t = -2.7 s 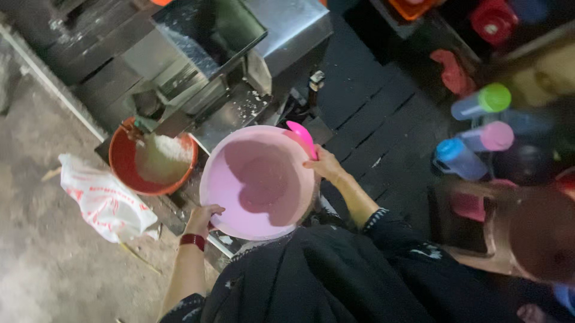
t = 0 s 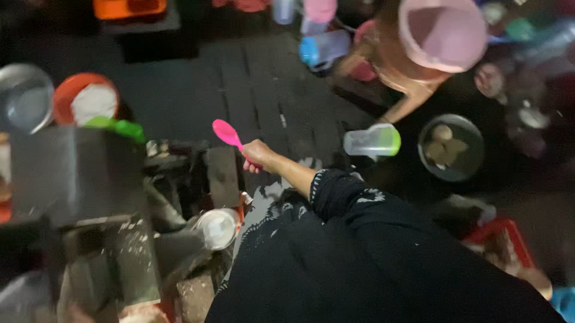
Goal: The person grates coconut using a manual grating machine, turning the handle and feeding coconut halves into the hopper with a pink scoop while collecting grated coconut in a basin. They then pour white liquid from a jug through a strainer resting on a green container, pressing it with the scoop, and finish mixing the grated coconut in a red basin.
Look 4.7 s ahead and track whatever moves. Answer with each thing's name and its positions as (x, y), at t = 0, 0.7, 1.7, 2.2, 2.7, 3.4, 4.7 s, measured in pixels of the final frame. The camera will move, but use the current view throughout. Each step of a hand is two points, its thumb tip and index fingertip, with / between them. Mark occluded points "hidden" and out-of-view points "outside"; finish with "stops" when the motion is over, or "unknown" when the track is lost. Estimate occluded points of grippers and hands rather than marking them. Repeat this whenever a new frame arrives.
pink plastic scoop: (234, 140) (104, 240) (32, 223) (20, 219) outside (1, 222) outside
left hand: (92, 282)/(34, 319) (71, 291)/outside (54, 225)/outside (46, 222)/outside (39, 225)/outside (49, 227)/outside (40, 227)/outside
right hand: (239, 148)/(239, 159) (124, 240)/(124, 243) (22, 208)/(29, 204) (15, 205)/(22, 201) outside (33, 205)/(9, 206) (23, 201)/(2, 203)

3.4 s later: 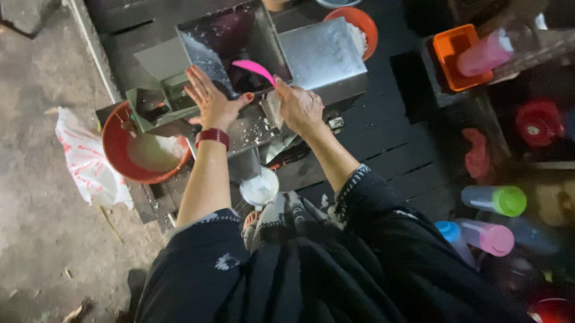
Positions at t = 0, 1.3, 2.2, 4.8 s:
pink plastic scoop: (261, 71) (259, 53) (254, 45) (207, 12)
left hand: (253, 94)/(188, 62) (255, 92)/(190, 60) (248, 108)/(200, 66) (97, 267)/(71, 269)
right hand: (279, 91)/(275, 72) (279, 77)/(274, 61) (275, 78)/(271, 50) (223, 44)/(222, 28)

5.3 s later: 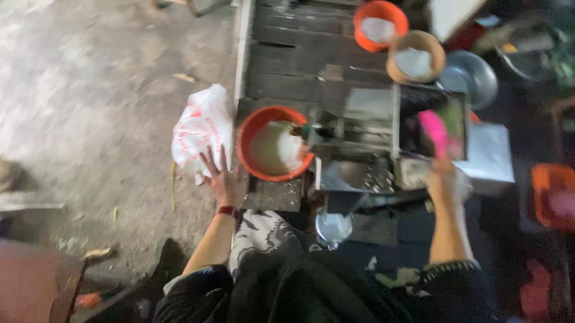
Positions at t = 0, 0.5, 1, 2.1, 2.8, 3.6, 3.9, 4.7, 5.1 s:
pink plastic scoop: (437, 137) (439, 148) (411, 163) (451, 267) outside outside outside outside outside
left hand: (244, 169)/(222, 144) (406, 172)/(395, 128) (378, 168)/(365, 125) (414, 298)/(444, 275) (415, 313)/(422, 309) outside outside outside outside
right hand: (434, 163)/(442, 145) (433, 175)/(438, 165) (408, 183)/(413, 163) (436, 291)/(445, 279) outside outside outside outside outside

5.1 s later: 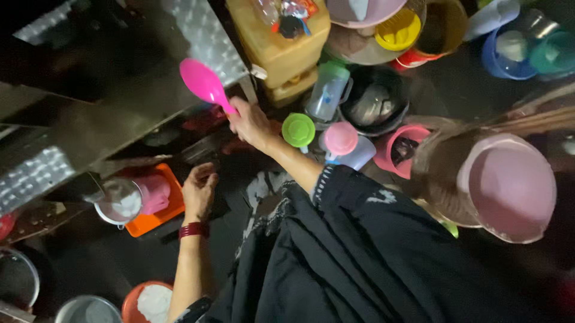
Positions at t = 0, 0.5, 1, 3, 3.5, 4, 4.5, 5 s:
pink plastic scoop: (212, 90) (154, 148) (197, 267) outside outside (196, 315) outside outside
green plastic jug: outside outside outside outside (171, 315) (231, 281) outside outside
left hand: (214, 172)/(210, 163) (146, 174)/(139, 170) (215, 272)/(205, 276) outside outside outside outside outside
right hand: (228, 117)/(228, 118) (177, 143)/(182, 143) (205, 247)/(209, 243) outside outside (210, 320)/(209, 321) outside outside

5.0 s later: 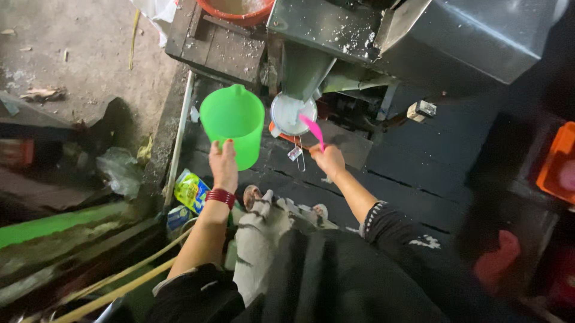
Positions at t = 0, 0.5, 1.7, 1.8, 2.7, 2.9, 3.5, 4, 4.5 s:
pink plastic scoop: (315, 131) (311, 144) (296, 128) (309, 135) (333, 126) (332, 129) (324, 127) (311, 111) (305, 101)
green plastic jug: (233, 124) (240, 112) (245, 110) (244, 110) (244, 107) (242, 108) (242, 108) (242, 108) (239, 113)
metal mesh strainer: (293, 114) (293, 114) (241, 102) (240, 103) (241, 98) (242, 98) (236, 102) (235, 104) (233, 106)
translucent white jug: (289, 125) (289, 125) (302, 109) (301, 112) (304, 111) (302, 117) (289, 126) (282, 120) (280, 114)
left hand: (230, 139)/(231, 138) (224, 122)/(223, 124) (220, 109)/(221, 110) (219, 108)/(221, 111) (221, 102)/(219, 101) (214, 104)/(210, 107) (231, 143)/(233, 135) (218, 130)/(213, 126) (217, 109)/(211, 100)
right hand: (309, 151)/(309, 150) (315, 147)/(317, 132) (288, 130)/(283, 132) (296, 134)/(292, 137) (325, 129)/(325, 135) (324, 133)/(326, 139) (316, 136)/(315, 138) (303, 120)/(305, 125) (297, 107)/(302, 114)

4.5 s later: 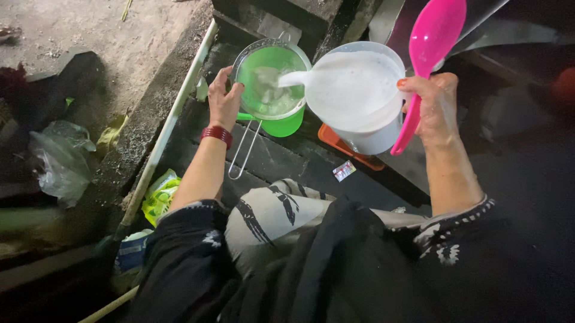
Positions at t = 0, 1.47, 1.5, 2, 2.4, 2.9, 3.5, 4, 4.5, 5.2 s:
pink plastic scoop: (426, 67) (414, 69) (414, 67) (409, 59) (410, 52) (407, 48) (401, 41) (394, 35) (395, 22) (396, 26)
green plastic jug: (274, 96) (285, 92) (286, 91) (297, 107) stops
metal mesh strainer: (271, 80) (283, 77) (284, 77) (286, 74) (284, 81) (285, 79) (286, 80) (288, 79) (289, 67) (290, 68)
translucent white jug: (356, 97) (355, 97) (355, 98) (360, 103) (367, 100) (367, 97) (369, 94) (371, 93) (373, 88) (372, 83)
left hand: (241, 84)/(235, 69) (255, 84)/(248, 67) (256, 83)/(248, 65) (275, 135)/(281, 132) (266, 129)/(268, 131) (265, 127)/(262, 129) (267, 128)/(261, 130) (268, 128)/(264, 130) (269, 122)/(263, 125) (272, 122)/(263, 126)
right hand: (405, 80)/(408, 94) (393, 81)/(394, 88) (393, 81)/(394, 88) (389, 76)/(391, 85) (393, 69)/(394, 81) (392, 62)/(398, 77) (390, 55)/(400, 76) (385, 50)/(398, 66) (389, 35)/(401, 48) (391, 21)/(404, 23)

